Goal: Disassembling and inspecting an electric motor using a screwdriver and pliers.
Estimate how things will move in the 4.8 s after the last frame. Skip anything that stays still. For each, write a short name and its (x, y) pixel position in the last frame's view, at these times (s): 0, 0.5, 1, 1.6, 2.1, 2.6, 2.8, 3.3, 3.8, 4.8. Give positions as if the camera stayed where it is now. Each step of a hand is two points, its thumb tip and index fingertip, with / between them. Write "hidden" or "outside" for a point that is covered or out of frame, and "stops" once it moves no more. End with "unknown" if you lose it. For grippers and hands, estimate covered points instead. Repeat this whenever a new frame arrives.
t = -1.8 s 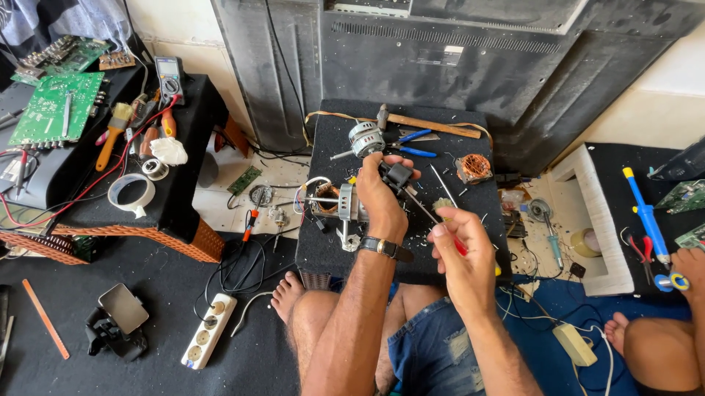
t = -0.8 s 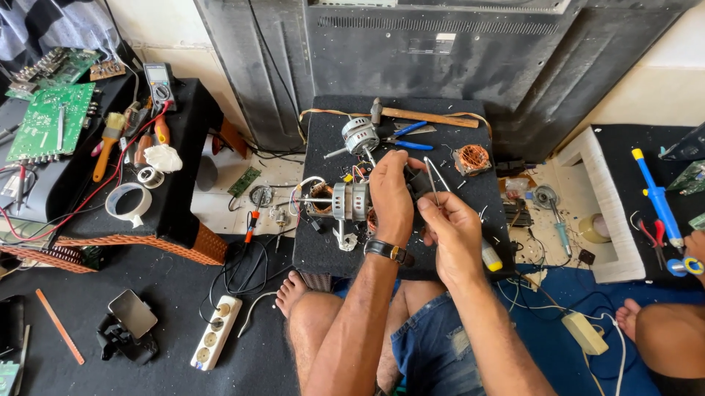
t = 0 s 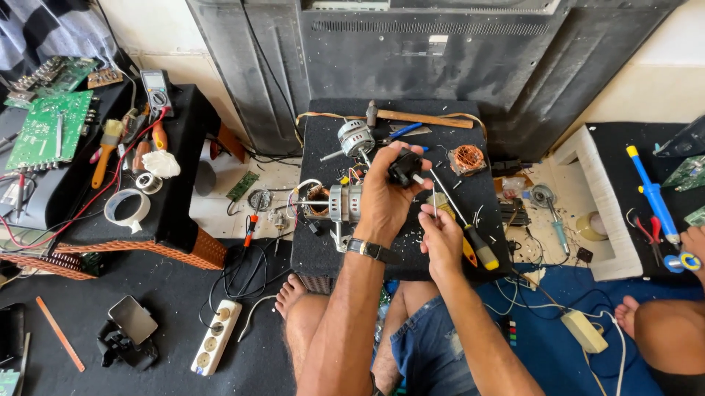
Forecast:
black plastic motor gearbox housing: (404, 169) (417, 171) (426, 176) (424, 181) (398, 169) (391, 164) (392, 162) (395, 161) (395, 162) (428, 165)
red-handled screwdriver: (435, 218) (436, 220) (435, 219) (457, 197) (461, 221) (454, 246) (449, 249) (448, 251) (443, 246) (460, 205)
black plastic gearbox cover: hidden hidden hidden (434, 193) (439, 225) (433, 245) (428, 247) (437, 251) (434, 249) (426, 242)
white plastic gear with shaft: (418, 178) hidden hidden hidden (407, 175) (403, 170) (405, 166) (406, 164) (405, 166) (432, 172)
left hand: (393, 140)/(402, 144) (437, 164)/(430, 161) (451, 178)/(442, 171) (432, 162)/(429, 163) (384, 140)/(409, 154) (370, 140)/(396, 153) (376, 141)/(395, 151) (380, 145)/(394, 151) (381, 145)/(393, 154) (417, 151)/(424, 147)
right hand: (422, 214)/(422, 208) (455, 203)/(436, 207) (444, 197)/(440, 200) (433, 205)/(441, 198) (434, 229)/(447, 216) (434, 249)/(442, 243) (429, 256)/(437, 248) (429, 256)/(435, 248) (432, 254)/(435, 250) (437, 185)/(442, 188)

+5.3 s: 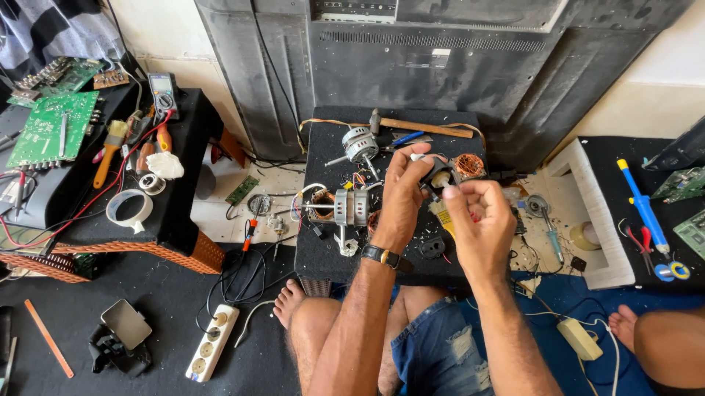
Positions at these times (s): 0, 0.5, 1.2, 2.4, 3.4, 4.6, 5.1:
black plastic motor gearbox housing: (436, 173) (439, 171) (443, 173) (423, 161) (428, 161) (434, 165) (433, 167)
red-handled screwdriver: (470, 212) (471, 206) (475, 206) (470, 207) (461, 203) (469, 195) (464, 198)
white plastic gear with shaft: (441, 180) (443, 179) (453, 189) (442, 181) (436, 179) (439, 174) (430, 172)
left hand: (430, 158)/(427, 145) (434, 161)/(430, 146) (454, 172)/(442, 139) (415, 153)/(415, 138) (427, 157)/(425, 146) (429, 156)/(424, 144) (421, 150)/(421, 143)
right hand: (448, 189)/(455, 189) (448, 191)/(454, 193) (455, 199)/(457, 199) (448, 191)/(454, 200) (439, 189)/(440, 199) (444, 184)/(447, 190) (439, 185)/(442, 194)

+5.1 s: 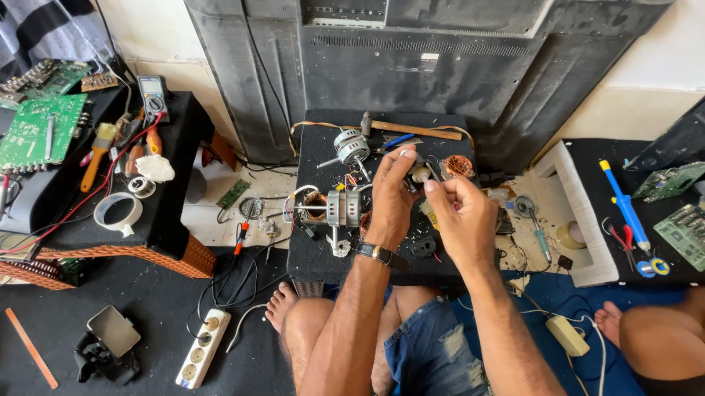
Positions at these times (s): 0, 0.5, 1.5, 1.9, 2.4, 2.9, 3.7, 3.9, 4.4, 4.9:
black plastic motor gearbox housing: (423, 169) (428, 171) (441, 175) (451, 184) (458, 185) stops
red-handled screwdriver: (453, 199) (472, 197) (489, 217) (486, 219) (478, 226) (475, 226) (470, 229) stops
left hand: (410, 153)/(411, 146) (417, 161)/(430, 139) (426, 165)/(437, 160) (447, 184)/(449, 165) (465, 201)/(455, 168) (469, 204)/(456, 169) (466, 199)/(455, 166) stops
right hand: (429, 186)/(431, 195) (447, 188)/(450, 184) (452, 191)/(457, 187) (459, 205)/(461, 207) (480, 201)/(472, 202) (476, 200)/(468, 205) (471, 201)/(458, 204) stops

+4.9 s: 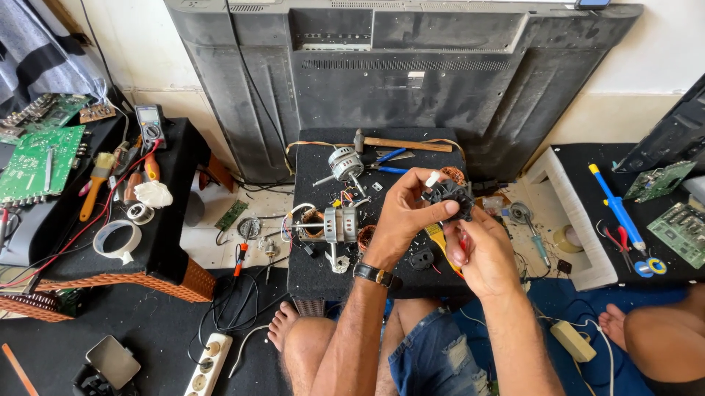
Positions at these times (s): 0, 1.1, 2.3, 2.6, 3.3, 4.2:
red-handled screwdriver: (464, 236) (461, 235) (467, 233) (466, 233) (472, 223) (470, 220)
left hand: (461, 209)/(449, 180) (453, 203)/(443, 174) (456, 204)/(445, 174) (454, 203)/(444, 174) (440, 186)/(442, 171) (444, 187)/(434, 165)

